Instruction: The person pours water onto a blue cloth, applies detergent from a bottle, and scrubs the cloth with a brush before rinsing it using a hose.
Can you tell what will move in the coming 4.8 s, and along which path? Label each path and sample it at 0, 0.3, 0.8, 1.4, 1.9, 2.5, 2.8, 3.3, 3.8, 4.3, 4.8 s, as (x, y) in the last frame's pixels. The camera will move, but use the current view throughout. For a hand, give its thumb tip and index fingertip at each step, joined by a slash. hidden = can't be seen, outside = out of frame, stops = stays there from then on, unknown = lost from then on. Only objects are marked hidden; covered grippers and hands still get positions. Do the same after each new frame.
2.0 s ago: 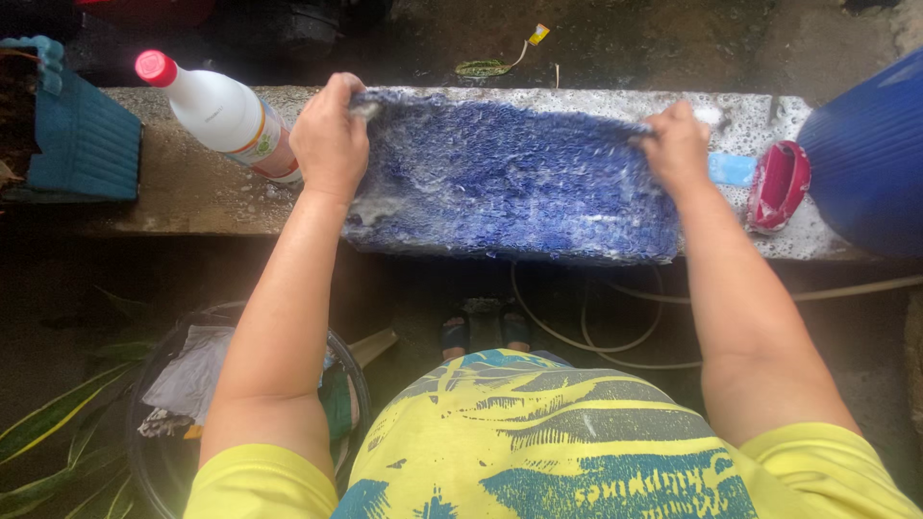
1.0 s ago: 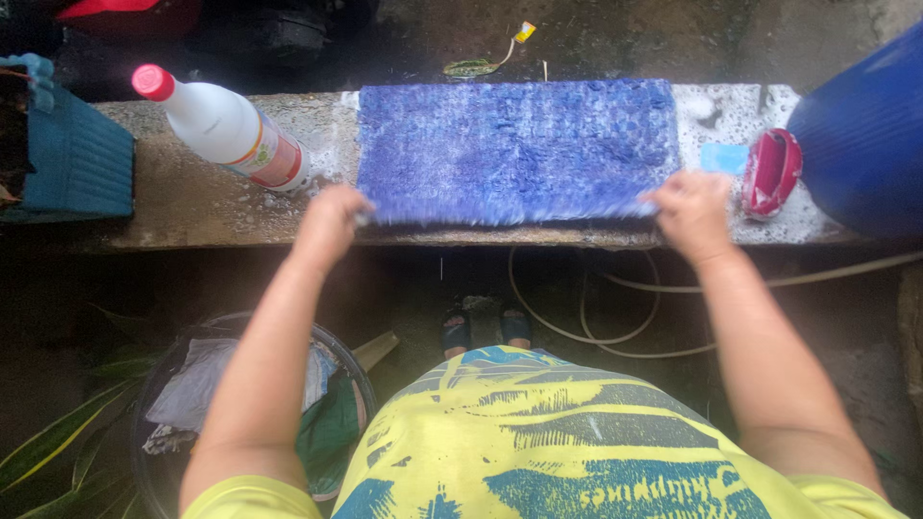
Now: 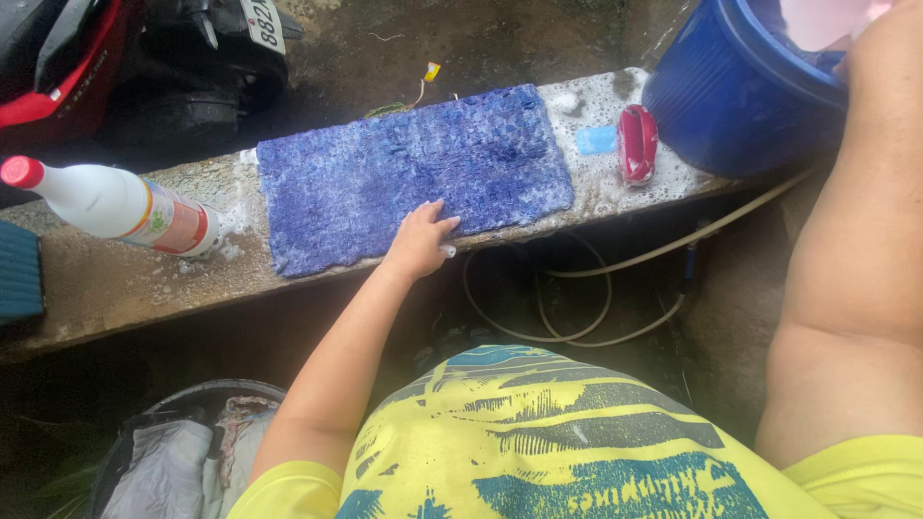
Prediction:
pink water dipper: (825, 20) (805, 2) outside (495, 34) (586, 3) hidden hidden hidden hidden hidden hidden
white bottle with red cap: (118, 206) (118, 206) (118, 206) (118, 206) (118, 206) (118, 206) (176, 151) (335, 136) (363, 121) (224, 165) (213, 209)
light blue soap bar: (596, 140) (596, 140) (596, 140) (596, 140) (596, 140) (644, 120) (658, 136) (600, 99) (562, 108) hidden hidden
left hand: (447, 253)/(455, 219) (465, 241)/(468, 217) (506, 105)/(506, 123) (499, 108)/(504, 127) (504, 92)/(498, 104) (267, 191)/(179, 242) (256, 180)/(172, 205) (347, 173)/(346, 121) (367, 156)/(371, 104) (290, 205)/(199, 193) (390, 227)/(378, 209)
right hand: (819, 36)/(834, 42) (835, 18)/(837, 18) (551, 14)/(528, 21) (485, 71)/(495, 76) (557, 25)/(574, 11) (653, 135)/(648, 105) (665, 162)/(663, 128) (599, 123)/(599, 96) (564, 122)/(558, 111) (430, 153)/(430, 150) (500, 124)/(495, 110)

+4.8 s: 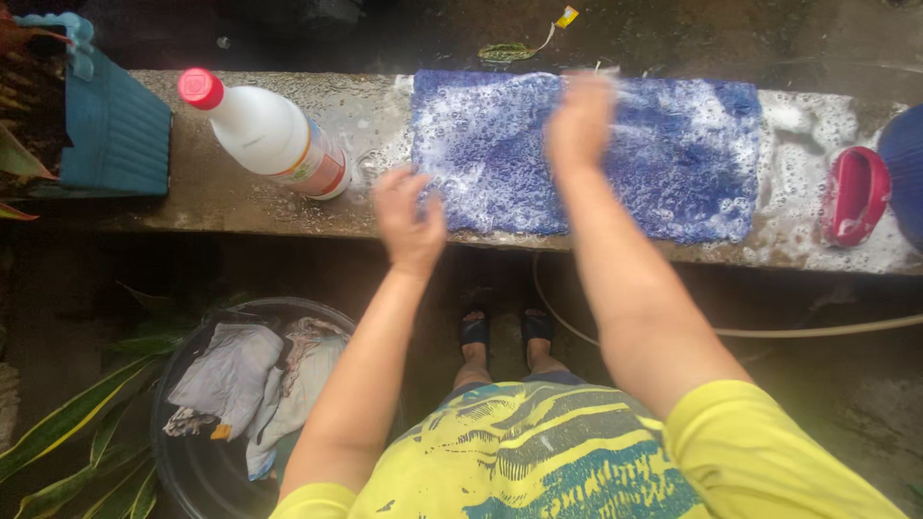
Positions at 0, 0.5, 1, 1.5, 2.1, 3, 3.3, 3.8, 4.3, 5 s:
red scrub brush: (857, 195) (857, 195) (857, 195) (857, 195) (857, 195) (857, 195) (857, 195) (785, 130) (505, 112) (303, 135)
left hand: (435, 195)/(426, 175) (505, 176)/(490, 134) (498, 176)/(480, 134) (607, 199)/(597, 146) (652, 221)/(653, 202) (691, 180)/(684, 149) (656, 183)/(659, 166) (424, 195)/(389, 166) (417, 202)/(402, 179) (401, 189)/(393, 192)
right hand: (574, 100)/(573, 82) (710, 116)/(704, 109) (699, 73)/(704, 79) (679, 176)/(676, 152) (804, 326)/(816, 320) (803, 319)/(816, 312) (830, 241)/(842, 241) (754, 143)/(803, 121) (538, 121)/(549, 90) (416, 188)/(392, 158)

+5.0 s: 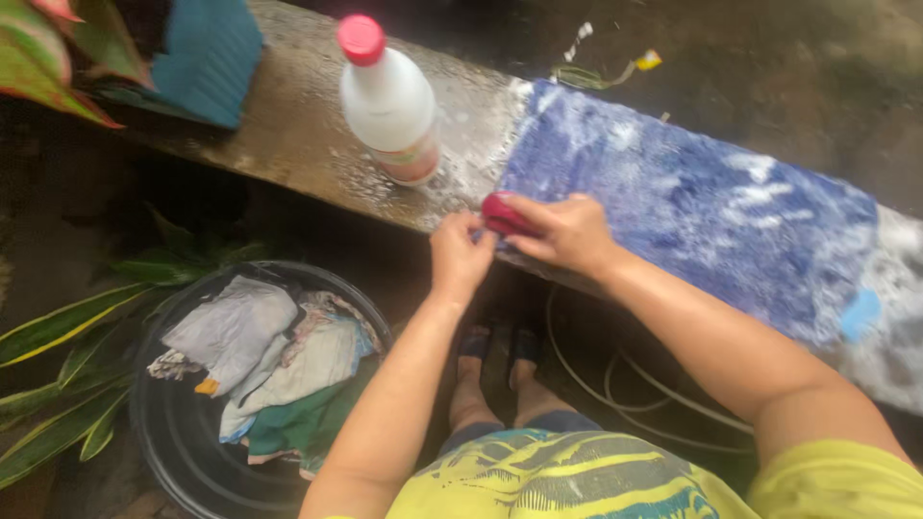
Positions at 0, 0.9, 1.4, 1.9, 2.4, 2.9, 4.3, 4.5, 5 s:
red scrub brush: (512, 216) (652, 149) (741, 238) (734, 300) (708, 291) (678, 285) (797, 282) outside outside
left hand: (485, 224)/(475, 224) (490, 237)/(494, 209) (512, 250)/(516, 229) (523, 245)/(527, 225) (515, 242)/(517, 221) (510, 242)/(495, 234) (646, 238)/(646, 207) (682, 229)/(683, 185) (657, 245)/(651, 197)
right hand: (516, 241)/(505, 200) (612, 144)/(647, 124) (626, 198)/(658, 171) (596, 236)/(606, 208) (590, 237)/(595, 212) (575, 240)/(581, 220) (675, 219)/(684, 201) (773, 225)/(801, 200) (858, 194)/(894, 180)

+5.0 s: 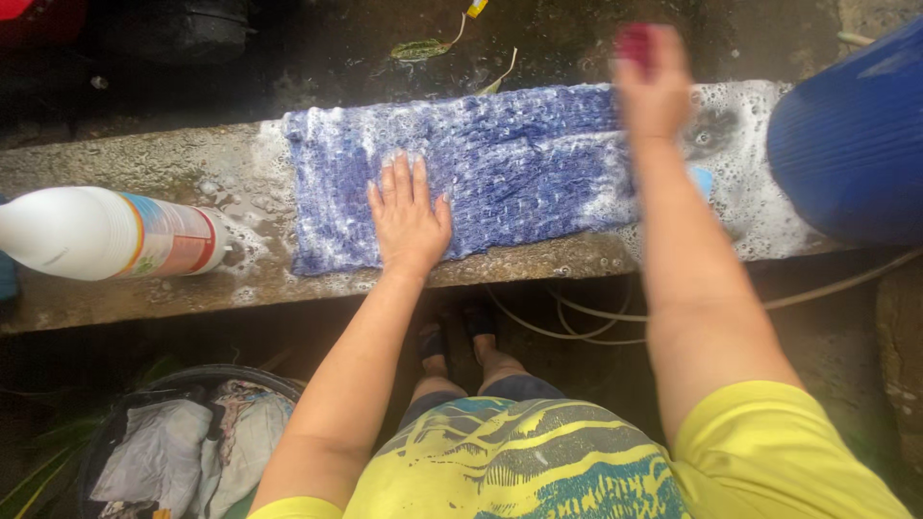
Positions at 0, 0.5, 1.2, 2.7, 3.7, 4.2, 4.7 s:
blue cloth mat: (476, 176) (476, 176) (476, 176) (476, 176) (498, 165) (510, 163) (558, 188)
red scrub brush: (636, 52) (689, 98) (610, 118) (669, 102) (687, 223) (594, 190) (640, 119)
left hand: (445, 198)/(417, 157) (451, 200)/(425, 159) (553, 215)/(527, 154) (377, 190)/(312, 164) (347, 265)/(333, 231) (351, 266)/(343, 242) (348, 227)/(343, 204)
right hand: (593, 63)/(616, 33) (650, 90)/(662, 72) (603, 134)/(619, 101) (659, 73)/(711, 70) (677, 207)/(689, 222) (570, 207)/(598, 185) (592, 135)/(620, 101)

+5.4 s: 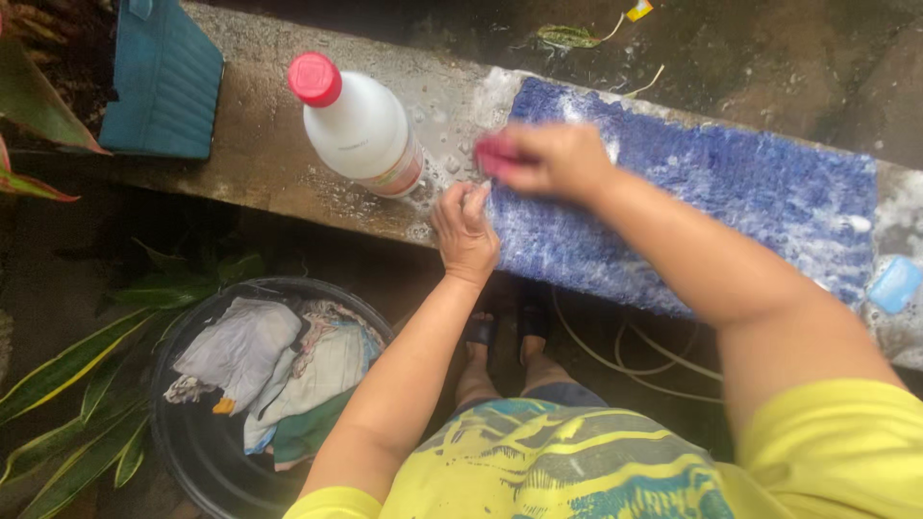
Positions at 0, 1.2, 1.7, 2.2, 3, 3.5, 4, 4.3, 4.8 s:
red scrub brush: (502, 156) (580, 142) (622, 164) (646, 156) outside outside outside (829, 314) (891, 189)
left hand: (481, 208)/(481, 189) (539, 239)/(525, 179) (569, 170)/(583, 137) (589, 181)/(600, 140) (588, 196)/(593, 156) (580, 184)/(584, 142) (594, 174)/(588, 143) (791, 345)/(785, 266) (788, 369)/(793, 296)
right hand: (500, 166)/(496, 138) (588, 161)/(598, 134) (640, 178)/(663, 149) (684, 163)/(701, 139) (922, 234)/outside (896, 251)/outside (908, 217)/outside (824, 325)/(841, 304) (866, 203)/(894, 223)

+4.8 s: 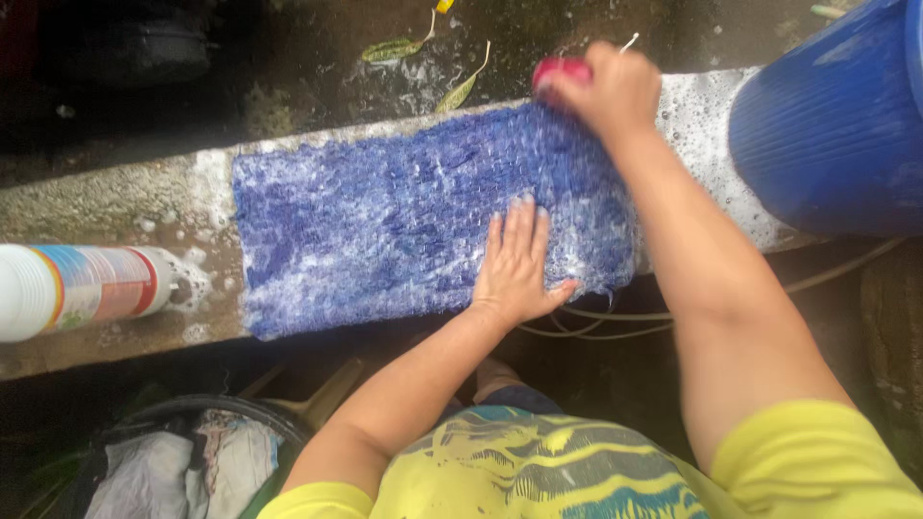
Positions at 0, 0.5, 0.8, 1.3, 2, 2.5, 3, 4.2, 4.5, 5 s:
red scrub brush: (562, 78) (557, 80) (500, 234) (449, 243) (347, 83) (270, 87) (256, 88) (473, 201) (525, 96) (641, 88)
left hand: (567, 286)/(534, 217) (556, 315)/(570, 300) (494, 305)/(495, 297) (438, 304)/(439, 297) (364, 286)/(349, 277) (331, 283)/(325, 292) (330, 280)/(323, 290) (392, 264)/(376, 227) (513, 269)/(470, 211) (533, 281)/(480, 212)
right hand: (546, 101)/(593, 104) (532, 81)/(583, 79) (483, 244)/(525, 221) (437, 251)/(474, 221) (325, 98)/(371, 73) (254, 99)/(289, 75) (240, 108)/(280, 80) (457, 203)/(497, 179) (510, 111)/(555, 103) (618, 106)/(665, 103)

